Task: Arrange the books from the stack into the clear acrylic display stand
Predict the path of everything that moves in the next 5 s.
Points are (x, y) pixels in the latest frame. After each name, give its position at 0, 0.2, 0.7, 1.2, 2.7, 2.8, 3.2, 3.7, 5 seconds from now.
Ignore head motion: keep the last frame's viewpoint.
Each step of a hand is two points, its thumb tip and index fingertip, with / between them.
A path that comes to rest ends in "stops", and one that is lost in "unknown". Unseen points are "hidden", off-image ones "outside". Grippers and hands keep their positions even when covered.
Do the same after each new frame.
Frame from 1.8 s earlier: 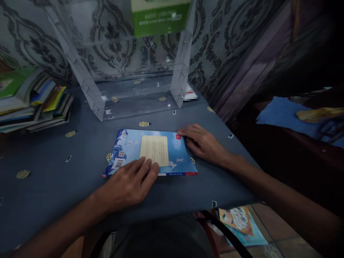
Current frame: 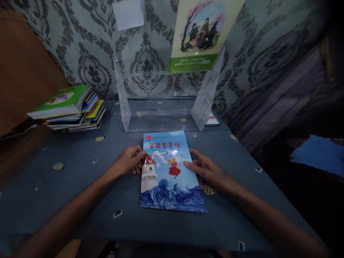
left hand: (151, 153)/(142, 158) (142, 146)/(141, 150) (141, 146)/(149, 142) (139, 145)/(147, 140) (142, 146)/(147, 141) stops
right hand: (181, 162)/(178, 153) (180, 162)/(176, 154) (166, 164)/(157, 160) (150, 154)/(143, 150) (184, 147)/(176, 143) (184, 150)/(176, 145) (188, 171)/(178, 164) (196, 200)/(181, 190) (199, 203)/(186, 196)

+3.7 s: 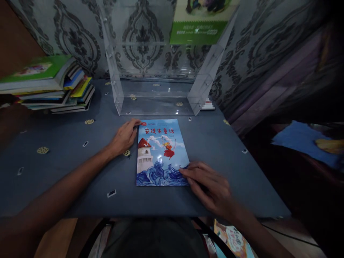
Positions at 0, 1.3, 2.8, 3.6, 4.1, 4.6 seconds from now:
right hand: (189, 178)/(177, 169) (192, 181)/(181, 174) (185, 145)/(178, 145) (180, 123)/(174, 120) (180, 124)/(174, 121) (178, 126)/(173, 120)

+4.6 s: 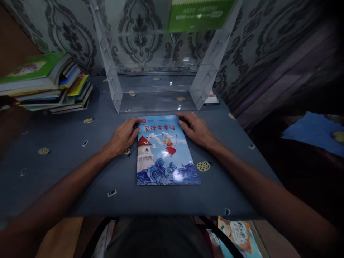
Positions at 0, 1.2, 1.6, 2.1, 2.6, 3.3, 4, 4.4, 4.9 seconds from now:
blue fairy tale book: (163, 147) (139, 155) (140, 155) (139, 155) (139, 155) (137, 152) (135, 142) stops
left hand: (139, 128)/(143, 123) (169, 159)/(167, 138) (166, 153)/(168, 138) (164, 148)/(166, 137) (166, 154)/(168, 138) (108, 186)/(137, 160) (132, 175)/(144, 159) (134, 176)/(144, 163) (132, 176)/(144, 164)
right hand: (179, 122)/(173, 116) (179, 126)/(170, 126) (180, 126)/(170, 126) (184, 122)/(175, 119) (176, 135)/(172, 138) (173, 131)/(163, 131) (159, 122)/(152, 120) (157, 132)/(149, 129) (159, 145)/(149, 142)

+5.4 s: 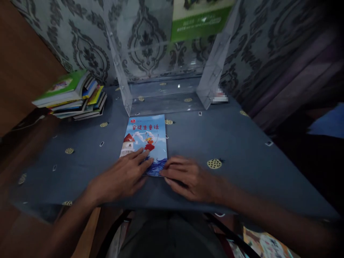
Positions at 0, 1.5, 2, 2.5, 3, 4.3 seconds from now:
blue fairy tale book: (144, 142) (144, 142) (144, 142) (145, 144) (148, 149) (149, 133)
left hand: (144, 176)/(154, 162) (133, 140)/(135, 132) (151, 182)/(156, 155) (152, 176)/(155, 158) (136, 138)/(133, 127) (140, 136)/(135, 131)
right hand: (165, 178)/(158, 179) (158, 124)/(155, 119) (159, 125)/(155, 119) (160, 124)/(155, 120) (162, 145)/(164, 125) (167, 133)/(164, 131)

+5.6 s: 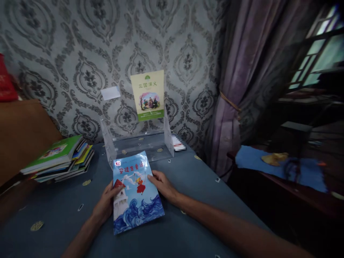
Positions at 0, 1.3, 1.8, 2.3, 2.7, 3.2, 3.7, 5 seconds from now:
blue fairy tale book: (135, 190) (152, 178) (151, 186) (151, 198) (153, 194) (158, 188) stops
right hand: (145, 176)/(145, 180) (166, 173)/(160, 173) (160, 174)/(158, 175) (165, 168)/(164, 167) (163, 166)/(162, 164) (162, 164)/(159, 161) (165, 169)/(161, 170) (168, 167)/(165, 165)

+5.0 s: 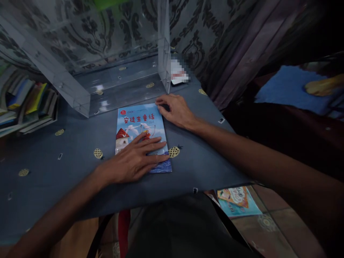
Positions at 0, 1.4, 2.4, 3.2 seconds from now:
blue fairy tale book: (141, 135) (139, 139) (142, 131) (133, 114)
left hand: (155, 163)/(169, 159) (125, 139)/(121, 124) (109, 119)/(116, 111) (113, 122)/(107, 100)
right hand: (158, 107)/(153, 104) (162, 173)/(154, 137) unknown

